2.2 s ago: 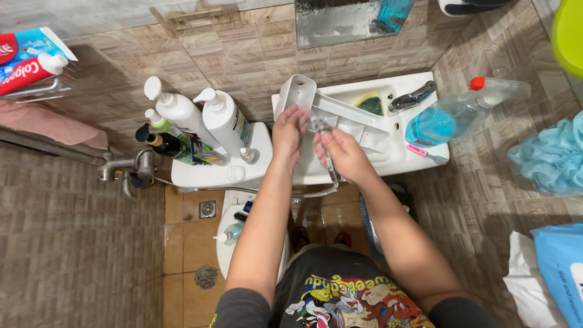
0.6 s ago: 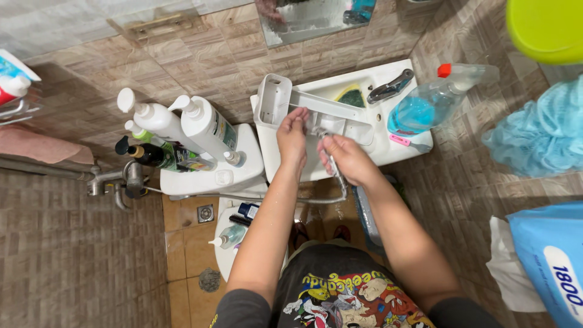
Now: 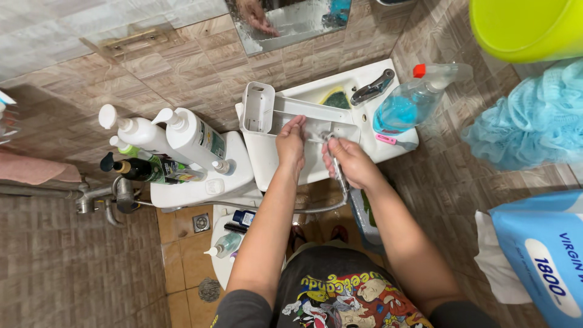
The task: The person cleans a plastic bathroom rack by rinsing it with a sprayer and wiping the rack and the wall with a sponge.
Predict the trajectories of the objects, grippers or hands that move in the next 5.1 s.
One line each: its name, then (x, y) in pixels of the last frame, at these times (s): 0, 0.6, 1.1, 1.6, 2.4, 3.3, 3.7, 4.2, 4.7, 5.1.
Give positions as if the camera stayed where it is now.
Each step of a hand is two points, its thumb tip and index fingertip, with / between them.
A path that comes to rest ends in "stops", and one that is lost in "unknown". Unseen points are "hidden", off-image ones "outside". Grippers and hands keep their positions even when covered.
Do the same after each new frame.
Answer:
white plastic bathroom rack: (304, 117) (301, 114) (301, 114) (301, 115) (301, 115) (300, 115) (300, 115) (300, 119) (291, 123) (288, 121)
chrome hand sprayer with hose: (334, 157) (316, 163) (331, 155) (344, 157) (348, 157) (364, 159) (365, 160) (310, 167) (268, 159) (244, 141)
left hand: (296, 124)/(301, 117) (297, 119)/(298, 114) (298, 122)/(307, 115) (301, 121)/(309, 114) (307, 121)/(314, 115) (308, 122)/(316, 116) (308, 123)/(316, 118) (290, 120)/(297, 118) (241, 115)/(241, 105) (249, 121)/(236, 94)
right hand: (333, 140)/(324, 153) (313, 155)/(308, 166) (329, 140)/(323, 151) (340, 139)/(334, 151) (346, 138)/(339, 151) (363, 138)/(355, 153) (366, 138)/(357, 152) (306, 162)/(304, 171) (260, 159)/(267, 169) (234, 139)/(246, 151)

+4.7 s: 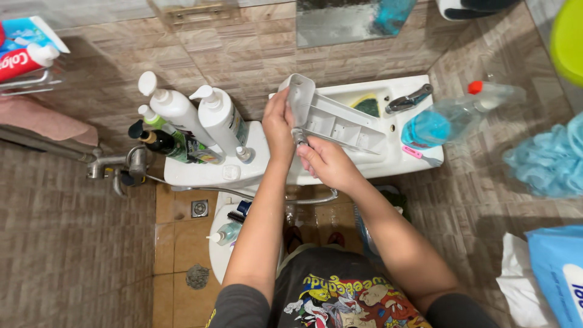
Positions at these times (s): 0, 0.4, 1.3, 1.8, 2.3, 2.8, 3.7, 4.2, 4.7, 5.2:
chrome hand sprayer with hose: (307, 149) (285, 127) (280, 142) (324, 149) (356, 153) (300, 159) (327, 156) (331, 154) (352, 165) (370, 168)
left hand: (284, 102)/(286, 93) (286, 111)/(280, 81) (292, 108)/(268, 98) (302, 114)/(265, 117) (300, 112)/(284, 104) (294, 113)/(282, 96) (324, 124)/(279, 96) (321, 114)/(281, 96) (316, 128)/(317, 114) (336, 137)/(339, 119)
right hand: (301, 148)/(303, 159) (277, 123)/(284, 138) (274, 141)/(277, 150) (318, 143)/(314, 153) (357, 141)/(349, 150) (297, 157)/(293, 164) (329, 138)/(319, 148) (335, 135)/(322, 146) (358, 148)/(345, 157) (381, 151)/(365, 159)

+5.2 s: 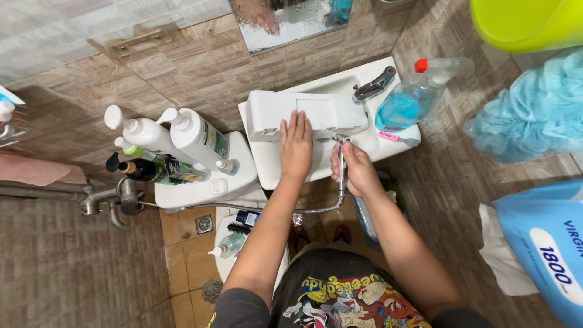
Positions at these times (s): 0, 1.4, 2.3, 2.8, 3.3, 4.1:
chrome hand sprayer with hose: (342, 160) (332, 150) (295, 139) (305, 151) (301, 153) (315, 145)
left hand: (306, 136)/(306, 118) (319, 132)/(318, 111) (291, 138)/(296, 143) (307, 153)/(306, 161) (304, 155)/(303, 158) (317, 148)/(316, 152)
right hand: (348, 142)/(335, 152) (337, 135)/(326, 146) (317, 123)/(306, 139) (328, 105)/(323, 117) (318, 102)/(318, 109) (319, 121)/(313, 119)

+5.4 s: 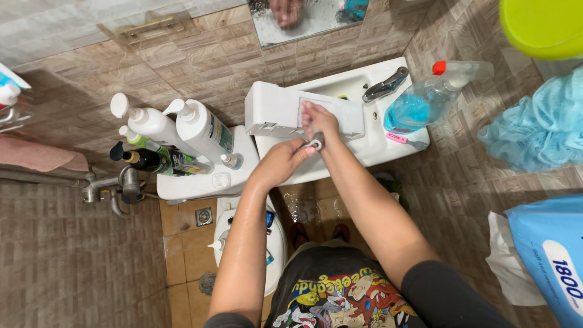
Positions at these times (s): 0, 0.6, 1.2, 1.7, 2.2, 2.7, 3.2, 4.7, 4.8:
white plastic bathroom rack: (302, 112) (302, 112) (302, 112) (315, 113) (316, 103) (311, 115) (312, 118) stops
chrome hand sprayer with hose: (308, 146) (343, 156) (335, 145) (329, 147) (294, 161) (291, 166) (305, 164) (291, 153) (291, 153)
yellow and green sponge: (343, 97) (343, 97) (343, 97) (343, 97) (343, 97) hidden hidden (314, 149) (321, 148)
left hand: (315, 150)/(306, 154) (351, 157)/(336, 162) (311, 133)/(298, 132) (298, 126)/(300, 136) (286, 112)/(290, 114) (278, 125)/(286, 128) (289, 122)/(294, 126) (278, 160)/(279, 151) (280, 157)/(281, 149)
right hand: (306, 102)/(305, 105) (360, 136)/(358, 129) (342, 137)/(328, 143) (333, 138)/(321, 146) (293, 165)/(289, 171) (290, 170)/(287, 177) (303, 169)/(299, 173) (329, 157)/(328, 152) (332, 160)/(331, 156)

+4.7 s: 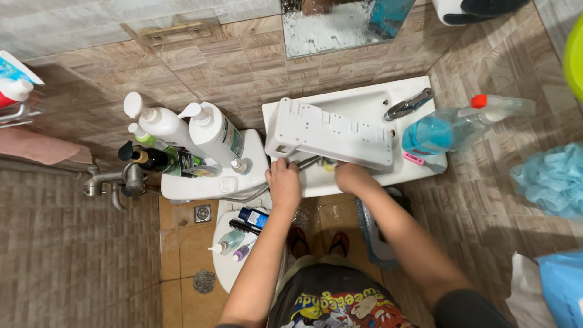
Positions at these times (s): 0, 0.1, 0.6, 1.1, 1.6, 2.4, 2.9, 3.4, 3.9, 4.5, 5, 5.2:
yellow and green sponge: (329, 166) (337, 166) (345, 137) (273, 122) (272, 126) (265, 121) (271, 124) (276, 100) (275, 102) (268, 126) (364, 158) (335, 149)
left hand: (292, 174)/(294, 166) (295, 172)/(296, 164) (313, 149)/(265, 115) (295, 145)/(276, 118) (290, 139)/(276, 119) (292, 139)/(277, 120) (293, 142)/(269, 113) (291, 148)/(268, 113) (293, 141)/(271, 114) (293, 140)/(279, 125) (302, 142)/(272, 107) (298, 141)/(270, 106)
right hand: (342, 175)/(342, 169) (346, 179)/(344, 173) (357, 130)/(362, 114) (277, 126)/(275, 113) (277, 126)/(275, 121) (264, 128)/(261, 122) (270, 108)/(269, 102) (275, 92)/(276, 85) (275, 102)/(277, 96) (269, 108)/(271, 101) (374, 155)/(376, 145) (343, 149)/(345, 140)

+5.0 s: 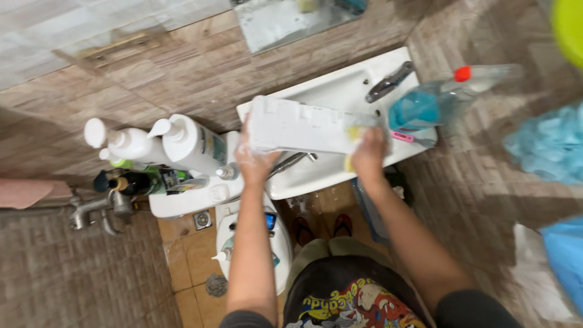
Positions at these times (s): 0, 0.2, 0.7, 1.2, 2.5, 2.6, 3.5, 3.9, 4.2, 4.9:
white plastic bathroom rack: (314, 128) (311, 129) (317, 132) (305, 136) stops
chrome hand sprayer with hose: (293, 161) (293, 161) (293, 161) (293, 161) (292, 166) (287, 171) (188, 184) (116, 153) (57, 130) outside
yellow and green sponge: (354, 146) (324, 142) (269, 119) (219, 59) (314, 165) (299, 168) (193, 158) (142, 59) outside outside
left hand: (287, 142)/(250, 112) (283, 143)/(248, 112) (250, 151)/(236, 114) (231, 139)/(232, 130) (291, 185)/(284, 168) (287, 189)/(278, 169) (155, 197)/(189, 204) (89, 191)/(108, 192) (21, 174)/(47, 165) outside/(12, 157)
right hand: (364, 141)/(365, 131) (331, 141)/(332, 131) (274, 114)/(272, 104) (213, 71)/(209, 67) (316, 159)/(306, 150) (296, 169)/(291, 160) (204, 172)/(187, 123) (155, 54)/(156, 30) outside (24, 8)/outside

